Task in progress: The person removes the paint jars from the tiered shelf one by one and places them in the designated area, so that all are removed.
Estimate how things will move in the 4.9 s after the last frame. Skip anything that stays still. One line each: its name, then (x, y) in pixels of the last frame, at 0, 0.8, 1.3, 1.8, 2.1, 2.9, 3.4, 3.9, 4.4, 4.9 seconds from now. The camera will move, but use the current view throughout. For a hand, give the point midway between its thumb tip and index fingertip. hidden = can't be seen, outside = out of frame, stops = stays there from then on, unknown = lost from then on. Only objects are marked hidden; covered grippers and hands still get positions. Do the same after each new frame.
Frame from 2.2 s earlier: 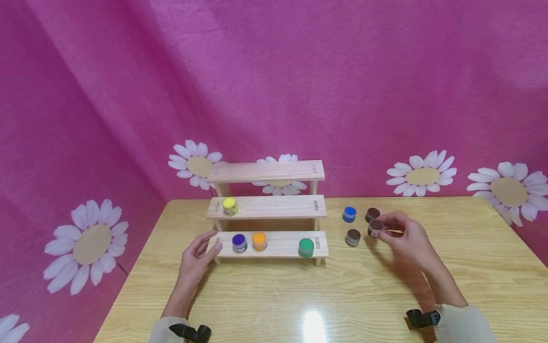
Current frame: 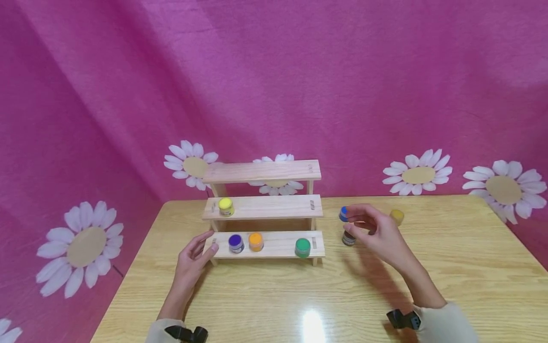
bright yellow paint jar: (226, 206) (226, 206) (226, 206) (226, 206) (226, 206) (229, 207) (242, 216) (259, 225) (297, 230) (339, 231)
right hand: (346, 216) (291, 218) (264, 213) (240, 206) (233, 203) (233, 206) (244, 216) (261, 225) (296, 228) (337, 228)

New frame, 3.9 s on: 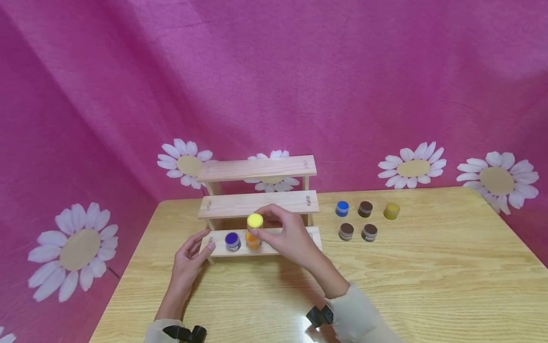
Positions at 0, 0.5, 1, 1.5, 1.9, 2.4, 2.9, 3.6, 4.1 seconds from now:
bright yellow paint jar: (255, 223) (293, 227) (335, 226) (364, 221) (385, 220) (395, 230) (398, 234) stops
right hand: (257, 222) (292, 224) (333, 224) (362, 218) (382, 218) (391, 227) (394, 232) (384, 219) (355, 224)

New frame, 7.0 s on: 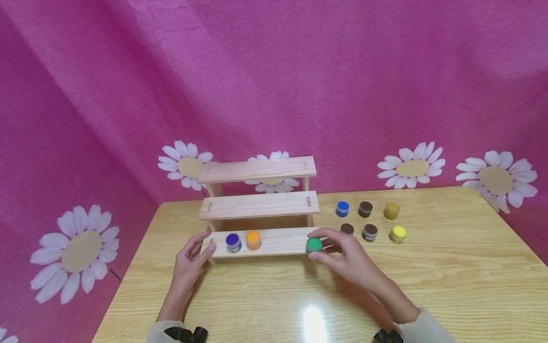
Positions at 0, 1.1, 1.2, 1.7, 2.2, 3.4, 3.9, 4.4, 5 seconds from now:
green paint jar: (314, 247) (346, 252) (348, 252) (351, 255) (352, 255) hidden (351, 256) stops
right hand: (310, 242) (342, 248) (344, 248) (348, 250) (350, 247) (316, 236) (288, 235) (263, 233) (255, 236)

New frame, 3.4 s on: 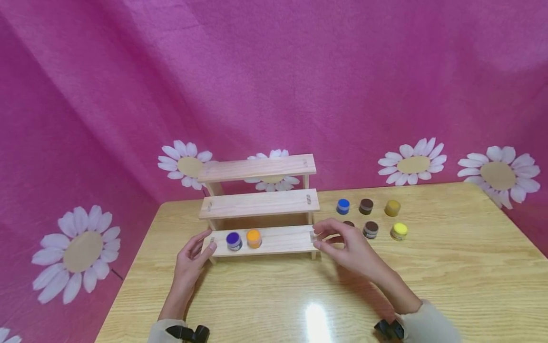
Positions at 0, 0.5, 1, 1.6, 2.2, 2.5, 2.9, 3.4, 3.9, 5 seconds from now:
orange paint jar: (254, 238) (254, 238) (254, 238) (254, 238) (263, 243) (274, 245) (294, 246) (325, 247) (354, 246) (376, 248)
right hand: (316, 234) (288, 233) (263, 232) (256, 235) (263, 240) (274, 244) (293, 243) (322, 244) (350, 241) (372, 245)

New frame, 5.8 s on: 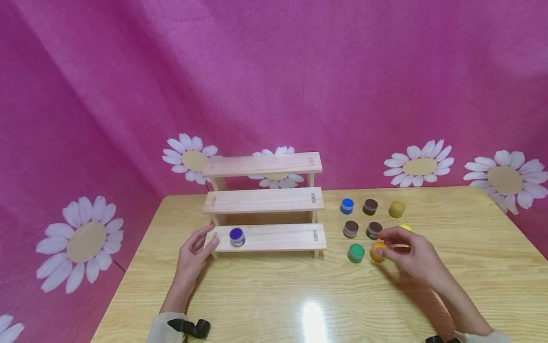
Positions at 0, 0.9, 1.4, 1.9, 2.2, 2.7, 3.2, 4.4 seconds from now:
purple paint jar: (237, 236) (237, 236) (237, 236) (237, 236) (237, 236) (237, 236) (236, 237) (277, 242)
right hand: (375, 240) (338, 230) (301, 229) (276, 229) (263, 229) (246, 232) (242, 234) (280, 240)

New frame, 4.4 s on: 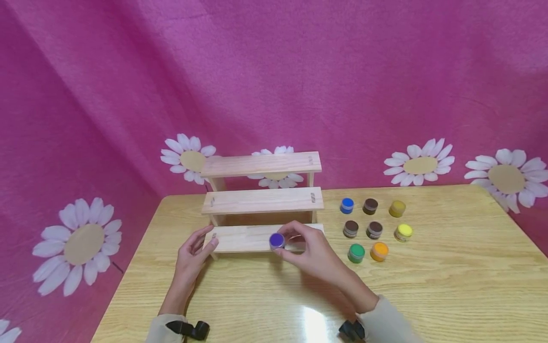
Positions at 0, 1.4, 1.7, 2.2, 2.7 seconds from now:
purple paint jar: (277, 242) (382, 249) (397, 248) (404, 253) (406, 254)
right hand: (279, 241) (382, 248) (395, 246) (402, 251) (404, 253)

